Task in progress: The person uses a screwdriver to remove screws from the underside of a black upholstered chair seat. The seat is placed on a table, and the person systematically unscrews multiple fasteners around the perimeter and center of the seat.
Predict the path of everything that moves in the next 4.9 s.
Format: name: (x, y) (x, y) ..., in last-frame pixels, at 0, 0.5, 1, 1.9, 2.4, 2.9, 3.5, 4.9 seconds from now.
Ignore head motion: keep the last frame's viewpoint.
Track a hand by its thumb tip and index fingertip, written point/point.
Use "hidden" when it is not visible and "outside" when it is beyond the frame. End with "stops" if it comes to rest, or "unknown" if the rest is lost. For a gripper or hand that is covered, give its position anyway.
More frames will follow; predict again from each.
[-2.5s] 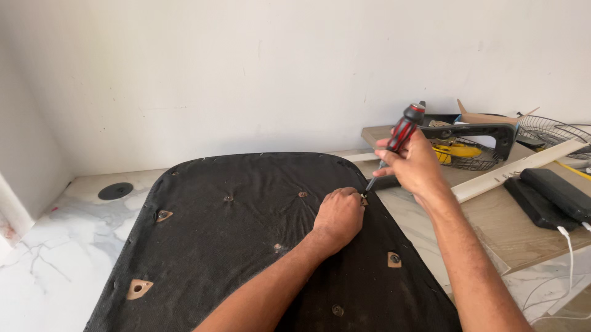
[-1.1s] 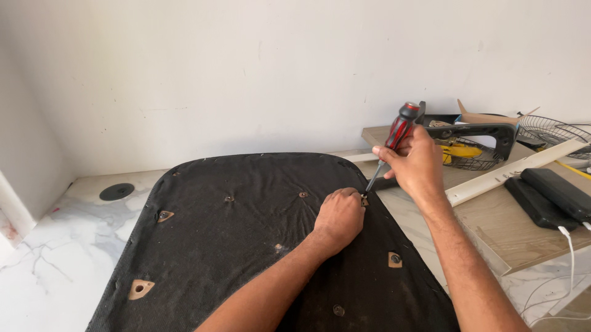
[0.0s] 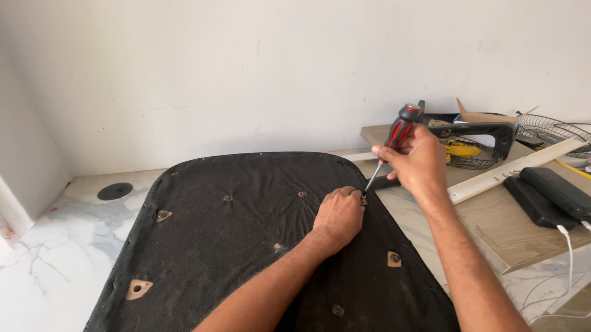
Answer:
right hand: (379, 151)/(396, 140) (381, 153)/(385, 135) (378, 150)/(391, 131) (379, 149)/(389, 134) (379, 149)/(400, 141) (381, 153)/(396, 142) (383, 153)/(397, 141) (380, 153)/(387, 137)

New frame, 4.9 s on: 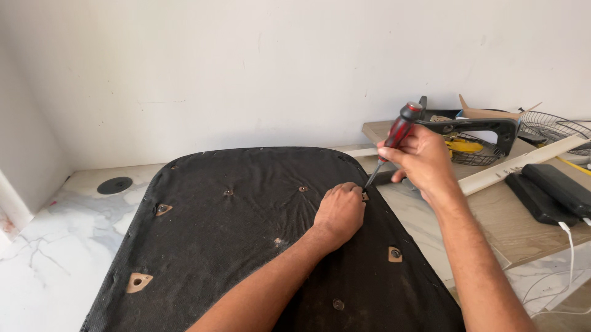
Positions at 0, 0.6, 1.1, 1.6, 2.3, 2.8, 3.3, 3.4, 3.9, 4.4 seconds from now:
red and black screwdriver: (391, 144) (397, 145) (414, 143) (412, 190) (389, 191) (383, 184) (386, 170) (398, 159) (407, 146) (398, 145)
right hand: (382, 150)/(388, 135) (389, 149)/(394, 135) (410, 135)/(418, 139) (428, 189)/(425, 187) (394, 193)/(391, 185) (385, 188)/(383, 180) (391, 175)/(392, 165) (403, 158)/(412, 150) (409, 129)/(424, 127) (390, 142)/(408, 127)

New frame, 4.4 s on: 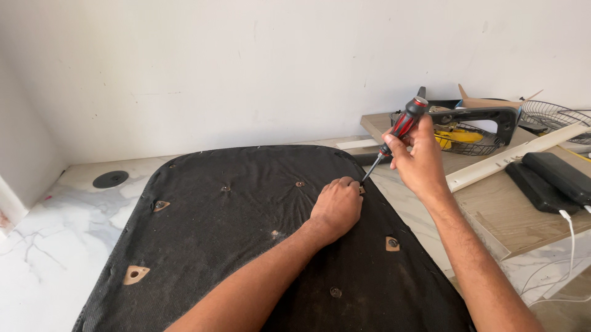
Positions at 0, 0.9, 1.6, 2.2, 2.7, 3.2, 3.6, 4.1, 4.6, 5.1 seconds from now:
right hand: (386, 135)/(404, 120) (373, 135)/(390, 126) (375, 140)/(388, 124) (378, 140)/(388, 124) (376, 139)/(392, 127) (377, 142)/(387, 130) (375, 140)/(388, 128) (377, 144)/(394, 134) (379, 143)/(389, 129) (378, 143)/(385, 129)

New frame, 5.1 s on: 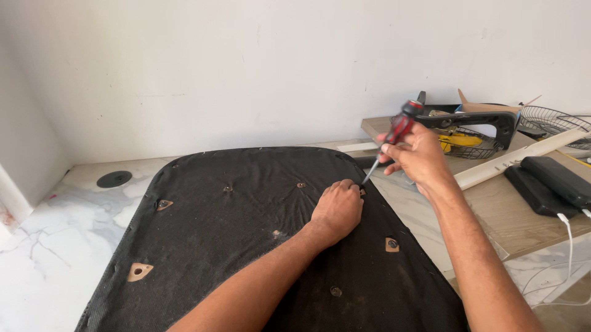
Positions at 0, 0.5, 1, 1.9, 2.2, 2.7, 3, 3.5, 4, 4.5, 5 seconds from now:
right hand: (380, 146)/(387, 132) (378, 147)/(393, 132) (380, 146)/(392, 133) (379, 150)/(393, 137) (382, 148)/(395, 137) (385, 149)/(397, 140) (384, 149)/(394, 140) (382, 149)/(389, 138) (386, 145)/(395, 134) (379, 150)/(391, 139) (380, 150)/(385, 137)

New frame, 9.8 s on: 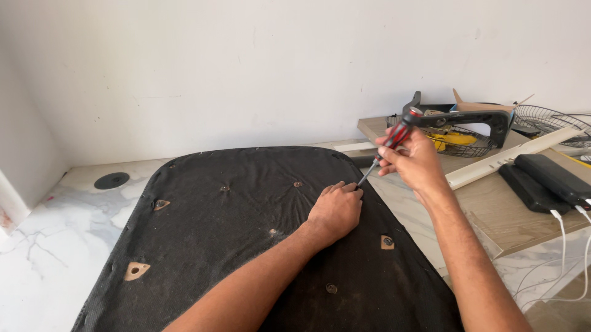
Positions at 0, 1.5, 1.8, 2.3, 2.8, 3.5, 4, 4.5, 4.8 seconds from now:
red and black screwdriver: (389, 145) (392, 146) (392, 146) (389, 145) (389, 144) (386, 144) (383, 143) (379, 142) (377, 140)
right hand: (379, 150)/(386, 135) (381, 146)/(389, 136) (381, 145)/(389, 136) (380, 147)/(389, 141) (383, 144)/(388, 133) (377, 145)/(385, 141) (370, 143)/(387, 138) (370, 145)/(380, 139) (366, 141)/(378, 135)

